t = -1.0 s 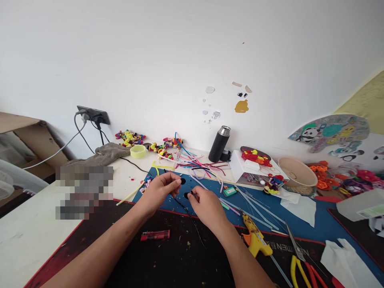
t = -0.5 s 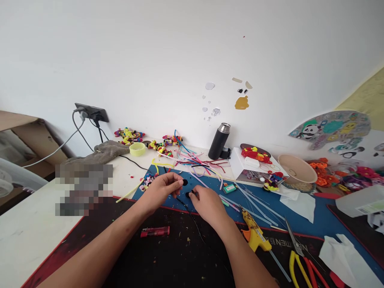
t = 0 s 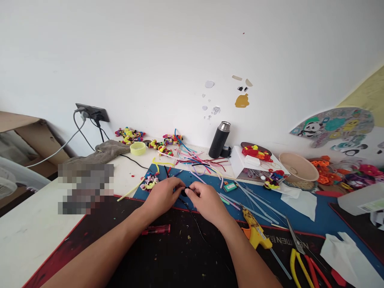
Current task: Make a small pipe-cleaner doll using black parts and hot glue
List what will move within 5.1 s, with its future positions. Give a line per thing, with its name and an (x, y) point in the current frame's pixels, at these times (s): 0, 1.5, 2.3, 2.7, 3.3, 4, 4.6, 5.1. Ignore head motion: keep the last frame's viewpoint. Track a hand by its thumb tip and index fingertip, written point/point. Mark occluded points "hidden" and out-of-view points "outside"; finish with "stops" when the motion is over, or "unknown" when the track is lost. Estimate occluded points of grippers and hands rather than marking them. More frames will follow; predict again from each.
scissors with yellow and red handles: (299, 251) (299, 251) (303, 262) (325, 269) (194, 209) (191, 205) (186, 212) (183, 213)
black pipe-cleaner coil: (183, 190) (187, 185) (187, 186) (185, 183) (184, 182) (175, 169) (174, 170) (177, 174)
left hand: (182, 188)/(186, 189) (188, 187)/(181, 194) (190, 189)/(179, 193) (189, 186)/(178, 192) (187, 185)/(185, 191) (179, 172)/(176, 179) (179, 171)/(174, 180) (182, 176)/(175, 186)
right hand: (187, 190)/(188, 197) (190, 183)/(188, 189) (311, 280)/(303, 262) (319, 275)/(320, 269) (200, 216)/(200, 212) (191, 206)/(190, 200) (198, 211)/(184, 200) (184, 214)/(181, 201)

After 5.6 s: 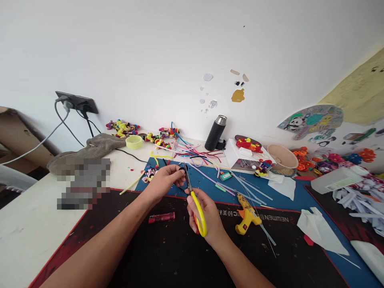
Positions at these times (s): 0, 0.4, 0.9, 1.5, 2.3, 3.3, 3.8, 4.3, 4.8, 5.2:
scissors with yellow and red handles: (193, 198) (193, 197) (192, 197) (204, 191) (210, 189) (227, 194) stops
black pipe-cleaner coil: (182, 169) (183, 169) (183, 169) (180, 167) (183, 170) (189, 176) (191, 176) stops
left hand: (189, 171)/(183, 179) (189, 172)/(184, 178) (190, 171)/(183, 178) (186, 168)/(181, 175) (188, 171)/(183, 179) (193, 175)/(188, 185) (193, 179)/(192, 176) (194, 182)/(193, 180) (195, 181)/(194, 175) (195, 177)/(188, 185)
right hand: (186, 194)/(184, 192) (184, 195)/(184, 194) (182, 195)/(182, 194) (196, 191)/(195, 189) (213, 195)/(211, 182) (190, 172)/(189, 178) (194, 174)/(193, 180) (194, 176)/(193, 182) stops

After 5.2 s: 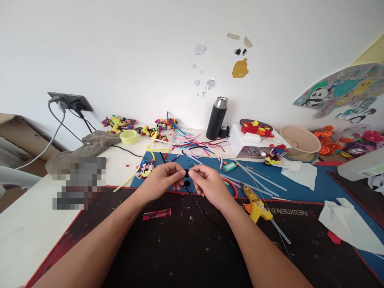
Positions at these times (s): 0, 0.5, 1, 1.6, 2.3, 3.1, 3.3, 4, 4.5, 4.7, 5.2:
black pipe-cleaner coil: (187, 184) (187, 184) (187, 184) (187, 184) (187, 184) (187, 184) (187, 184) (188, 185) (190, 181) (188, 171) (188, 171)
left hand: (189, 171)/(183, 179) (189, 170)/(182, 180) (188, 173)/(181, 181) (188, 177)/(182, 183) (189, 177)/(180, 184) (181, 173)/(180, 177) (183, 172)/(180, 174) (186, 182)/(186, 184) (186, 182)/(188, 182) (189, 172)/(186, 175) (189, 171)/(186, 174)
right hand: (188, 171)/(188, 175) (186, 177)/(184, 172) (184, 180)/(182, 172) (185, 178)/(182, 180) (185, 178)/(183, 180) (192, 172)/(189, 175) stops

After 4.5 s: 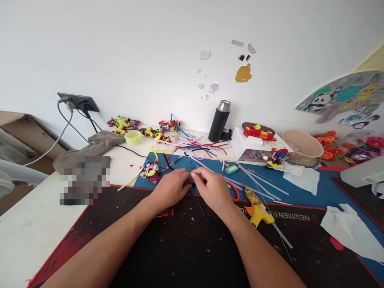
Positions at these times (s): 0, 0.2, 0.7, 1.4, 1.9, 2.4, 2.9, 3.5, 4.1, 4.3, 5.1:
black pipe-cleaner coil: (192, 182) (191, 172) (191, 172) (189, 172) (189, 175) (189, 177) hidden hidden (189, 176) (188, 176) (193, 178)
left hand: (189, 183)/(190, 184) (192, 173)/(188, 176) (192, 172)/(188, 175) (191, 170)/(185, 176) (191, 173)/(186, 180) (192, 178)/(185, 182) (192, 181)/(183, 184) (191, 181)/(183, 184) (193, 178)/(185, 180) (189, 167)/(186, 177) (184, 169)/(184, 170)
right hand: (194, 174)/(191, 176) (195, 173)/(192, 173) (193, 174)/(191, 176) (190, 176)/(190, 171) (188, 180)/(186, 175) (189, 181)/(187, 177) (187, 181)/(186, 180) (187, 182)/(186, 181) (191, 175)/(191, 180) (192, 173)/(192, 179) (197, 177)/(196, 180)

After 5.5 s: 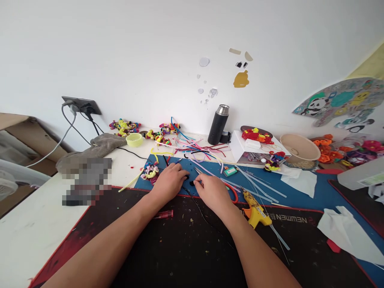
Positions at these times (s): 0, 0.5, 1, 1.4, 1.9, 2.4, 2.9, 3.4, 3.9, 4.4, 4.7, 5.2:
left hand: (185, 176)/(189, 174) (191, 173)/(189, 172) (193, 174)/(188, 178) (193, 177)/(189, 180) (193, 176)/(191, 177) (193, 175)/(188, 180) (191, 174)/(187, 179) (190, 169)/(183, 177) (192, 173)/(187, 178) (193, 175)/(187, 180) (189, 169)/(183, 176) (191, 170)/(188, 176)
right hand: (196, 181)/(194, 184) (193, 175)/(191, 178) (191, 179)/(190, 183) (192, 178)/(191, 183) (192, 176)/(192, 181) (191, 175)/(192, 181) stops

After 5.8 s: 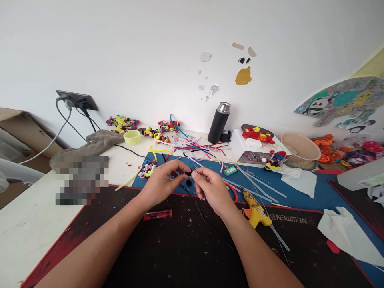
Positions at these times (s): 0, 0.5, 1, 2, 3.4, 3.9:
black pipe-cleaner coil: (188, 173) (187, 175) (189, 176) (187, 174) (187, 180) (187, 182)
left hand: (187, 174)/(189, 174) (190, 171)/(186, 175) (192, 178)/(189, 175) (190, 173)/(185, 172) (192, 176)/(185, 180) (194, 178)/(184, 182)
right hand: (192, 171)/(192, 178) (191, 171)/(191, 177) (190, 174)/(192, 178) (191, 173)/(192, 181) (195, 176)/(195, 184) (258, 221)/(261, 236)

